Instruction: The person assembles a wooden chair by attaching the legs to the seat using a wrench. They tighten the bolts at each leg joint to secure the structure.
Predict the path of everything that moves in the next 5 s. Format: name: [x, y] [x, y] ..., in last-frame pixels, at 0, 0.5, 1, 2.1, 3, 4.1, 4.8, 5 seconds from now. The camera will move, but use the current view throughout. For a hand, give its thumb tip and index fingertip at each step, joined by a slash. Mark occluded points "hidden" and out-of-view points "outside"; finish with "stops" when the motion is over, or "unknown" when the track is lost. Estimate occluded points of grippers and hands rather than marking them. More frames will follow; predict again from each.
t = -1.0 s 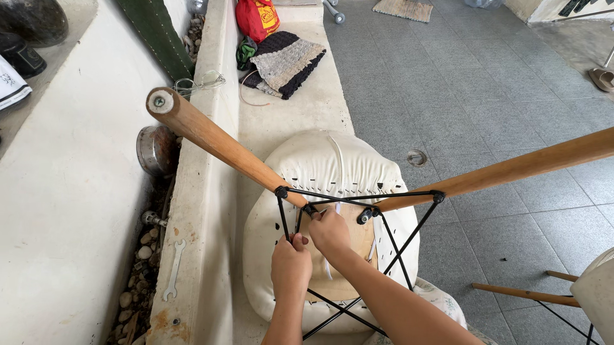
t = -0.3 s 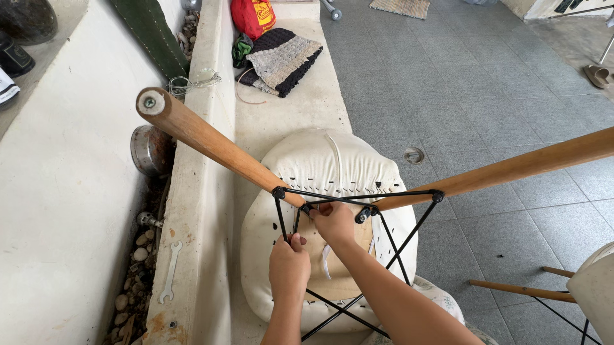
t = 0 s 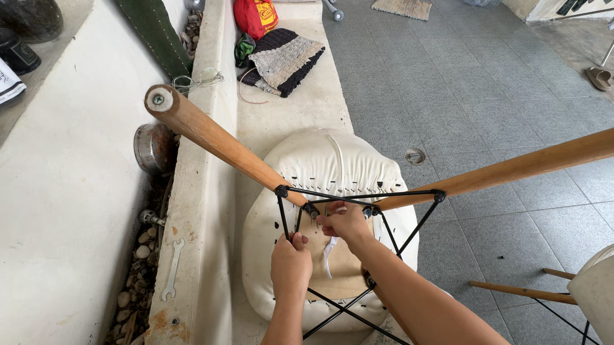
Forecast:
right hand: [319, 218]/[328, 212] [325, 209]/[325, 213] [320, 213]/[323, 214] [315, 219]/[326, 223] [317, 218]/[315, 219] [330, 229]/[321, 219] [322, 208]/[324, 207] [324, 206]/[328, 210]

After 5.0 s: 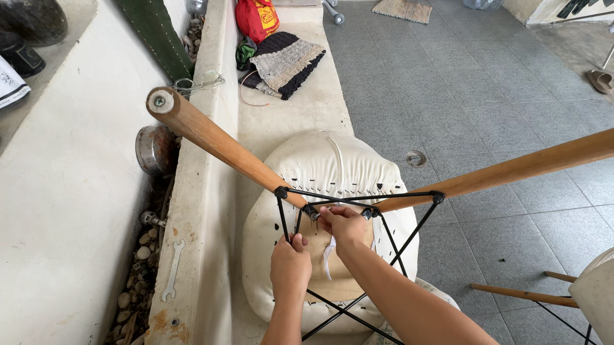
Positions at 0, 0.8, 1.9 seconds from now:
right hand: [324, 208]/[328, 212] [311, 217]/[312, 209] [326, 205]/[326, 205]

